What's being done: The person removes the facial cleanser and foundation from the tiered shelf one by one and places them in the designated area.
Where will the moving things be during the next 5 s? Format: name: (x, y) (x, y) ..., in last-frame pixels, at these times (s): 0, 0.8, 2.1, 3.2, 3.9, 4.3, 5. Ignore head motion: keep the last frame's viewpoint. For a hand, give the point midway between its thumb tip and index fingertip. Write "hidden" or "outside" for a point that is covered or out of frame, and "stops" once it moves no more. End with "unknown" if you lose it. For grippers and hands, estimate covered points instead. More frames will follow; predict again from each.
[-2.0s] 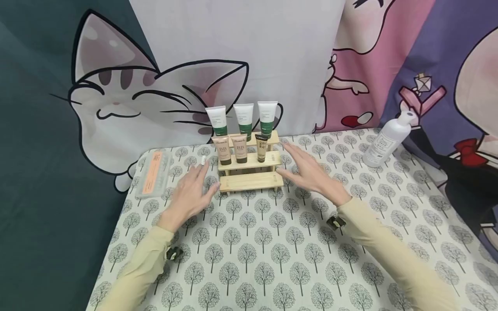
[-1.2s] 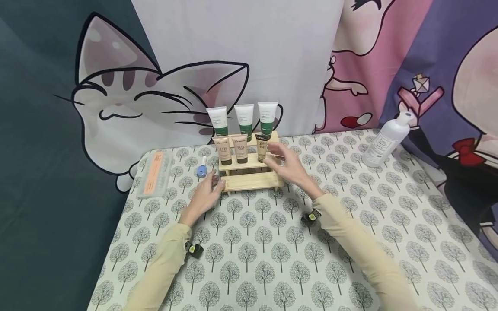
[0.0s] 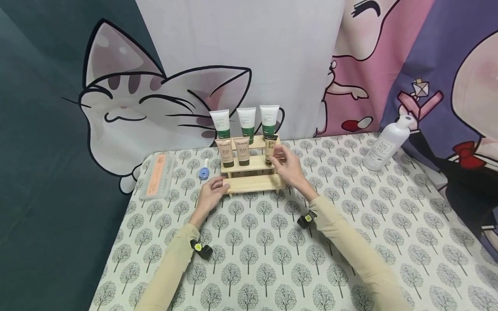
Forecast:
small gold foundation tube with black cap: (270, 149) (291, 155) (292, 180) stops
right hand: (271, 154) (292, 162) (293, 184) (294, 171) (264, 155) (249, 150) (243, 149)

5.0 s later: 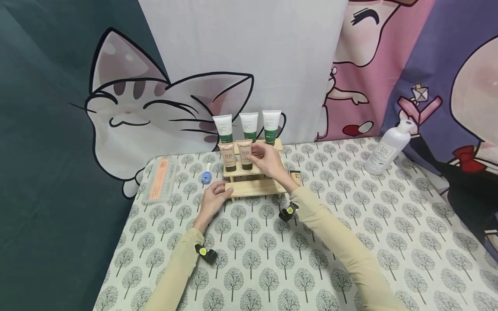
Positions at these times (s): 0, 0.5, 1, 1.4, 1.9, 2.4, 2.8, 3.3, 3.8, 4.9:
beige BB cream tube with dark cap: (246, 155) (259, 148) (278, 147) (296, 151) (310, 159) (313, 174) (311, 180) (310, 183) (312, 184) (320, 188)
right hand: (246, 153) (260, 146) (280, 145) (298, 149) (313, 156) (316, 169) (313, 175) (312, 179) (315, 180) (277, 159)

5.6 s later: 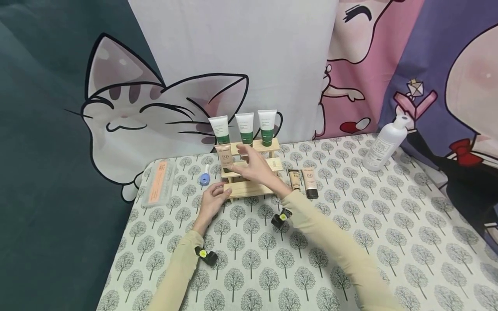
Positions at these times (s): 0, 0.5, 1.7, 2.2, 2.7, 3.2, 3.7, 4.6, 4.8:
beige BB cream tube with dark cap: (225, 157) (225, 158) (245, 151) (261, 148) (282, 149) (303, 152) (321, 162) (326, 181) (326, 181)
right hand: (232, 156) (226, 157) (243, 149) (261, 146) (283, 145) (305, 148) (324, 157) (328, 176) (328, 176)

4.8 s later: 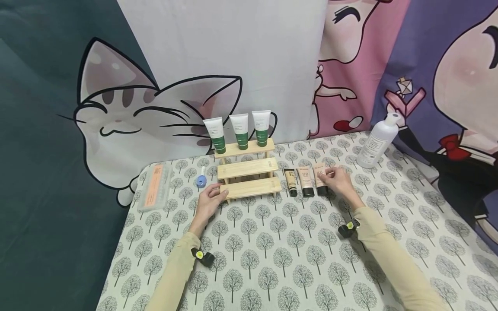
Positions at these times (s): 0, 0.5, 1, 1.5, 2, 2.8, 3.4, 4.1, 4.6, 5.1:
white and green facial cleanser tube: (261, 128) (261, 128) (261, 128) (261, 128) (261, 128) (265, 126) (280, 120) (284, 135) (284, 142) (283, 148)
right hand: (323, 174) (326, 175) (315, 160) (291, 142) (271, 131) (268, 126) (282, 121) (287, 135) (286, 142) (286, 148)

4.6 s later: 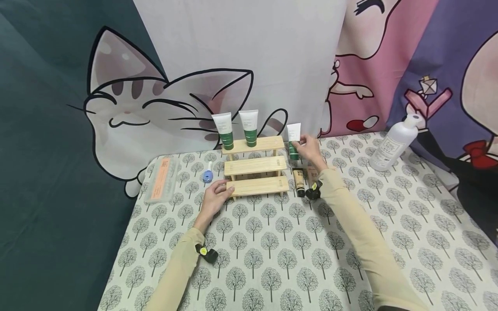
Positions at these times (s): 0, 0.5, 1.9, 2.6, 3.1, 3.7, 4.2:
white and green facial cleanser tube: (294, 141) (293, 147) (294, 154) stops
white and green facial cleanser tube: (250, 128) (250, 128) (250, 128) (250, 128) (250, 128) (250, 127) (260, 122)
right hand: (297, 141) (295, 146) (299, 144) (272, 125) (254, 131) (250, 137) (259, 132)

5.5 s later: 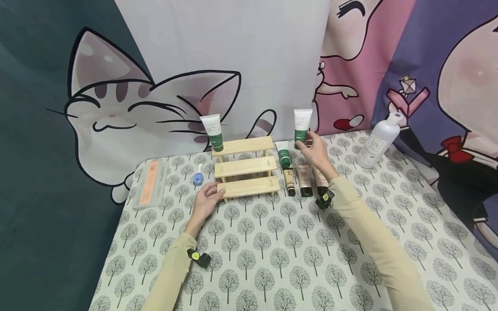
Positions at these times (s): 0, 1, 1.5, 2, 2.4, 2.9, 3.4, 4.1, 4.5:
white and green facial cleanser tube: (302, 128) (302, 144) (298, 149) stops
right hand: (301, 137) (304, 152) (300, 155) (301, 154) (303, 148) (286, 133) (251, 130) (221, 135) (214, 138)

